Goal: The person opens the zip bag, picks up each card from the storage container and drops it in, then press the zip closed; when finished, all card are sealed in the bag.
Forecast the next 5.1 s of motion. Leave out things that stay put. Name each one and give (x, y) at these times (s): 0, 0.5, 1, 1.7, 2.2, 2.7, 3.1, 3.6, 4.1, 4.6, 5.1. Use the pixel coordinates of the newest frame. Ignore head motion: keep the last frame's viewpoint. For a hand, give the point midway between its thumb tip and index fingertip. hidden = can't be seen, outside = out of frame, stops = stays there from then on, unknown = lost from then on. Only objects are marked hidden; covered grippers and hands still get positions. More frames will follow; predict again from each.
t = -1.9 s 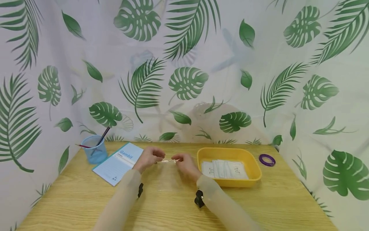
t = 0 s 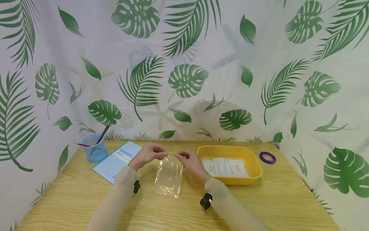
clear plastic zip bag: (169, 176) (175, 175) (180, 171) (180, 170) (180, 170) (180, 169) (182, 169) (184, 167) (184, 165) stops
left hand: (175, 151) (181, 149) (187, 148) (189, 149) (188, 147) (190, 150) (192, 152) (192, 152) (189, 152) (186, 150) (185, 149)
right hand: (182, 152) (187, 154) (189, 155) (189, 154) (187, 152) (187, 152) (188, 155) (192, 153) (193, 152) (190, 162) (193, 160)

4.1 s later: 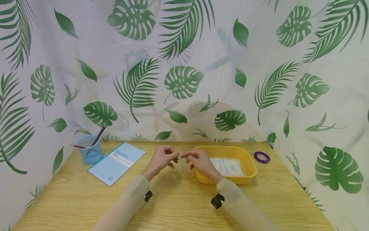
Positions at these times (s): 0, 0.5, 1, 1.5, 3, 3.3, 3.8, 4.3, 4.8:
clear plastic zip bag: (180, 166) (178, 164) (179, 164) (179, 163) (179, 159) stops
right hand: (189, 153) (186, 162) (189, 160) (188, 163) (193, 150) (192, 150) (195, 144) (205, 150) (216, 151)

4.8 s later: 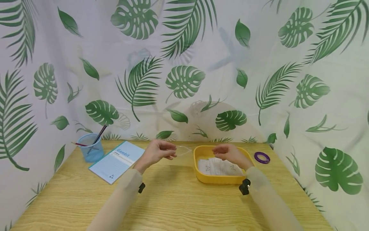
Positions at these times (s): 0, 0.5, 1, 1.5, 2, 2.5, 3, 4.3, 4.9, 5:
white printed card packet: (232, 169) (232, 169) (232, 169) (231, 168) (225, 165) (219, 154) (209, 144) (190, 135) stops
right hand: (217, 150) (227, 156) (227, 157) (228, 161) (226, 154) (226, 143) (218, 135) (202, 127) stops

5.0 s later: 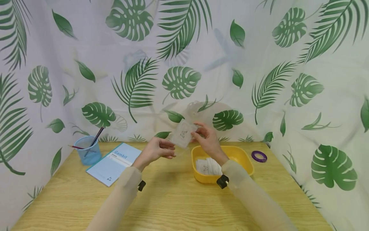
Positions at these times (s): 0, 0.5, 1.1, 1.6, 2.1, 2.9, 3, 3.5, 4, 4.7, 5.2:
white printed card packet: (183, 135) (183, 137) (179, 145) (178, 148) (178, 157) stops
right hand: (197, 127) (195, 131) (191, 137) (190, 140) (193, 142) (213, 149) (215, 150) (224, 154) (226, 160) (225, 158) (223, 152)

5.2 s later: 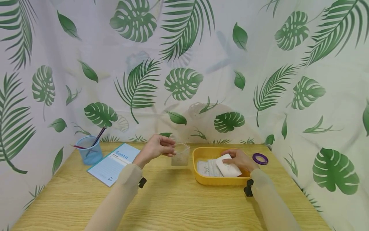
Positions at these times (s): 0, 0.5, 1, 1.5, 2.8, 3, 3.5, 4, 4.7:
white printed card packet: (228, 166) (220, 160) (206, 149) (202, 138) (185, 138) (185, 141) (183, 145) (180, 153) (181, 160)
right hand: (224, 154) (221, 147) (214, 140) (214, 130) (197, 132) (197, 133) (193, 136) (191, 143) (196, 144)

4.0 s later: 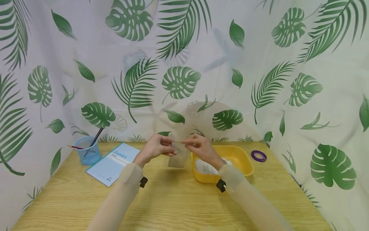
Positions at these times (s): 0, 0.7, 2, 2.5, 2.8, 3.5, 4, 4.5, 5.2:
white printed card packet: (226, 167) (226, 167) (226, 167) (226, 167) (226, 167) (224, 164) (216, 154) (206, 147) (194, 137)
right hand: (190, 142) (194, 142) (222, 156) (225, 161) (224, 160) (223, 153) (216, 142) (210, 136) (204, 129)

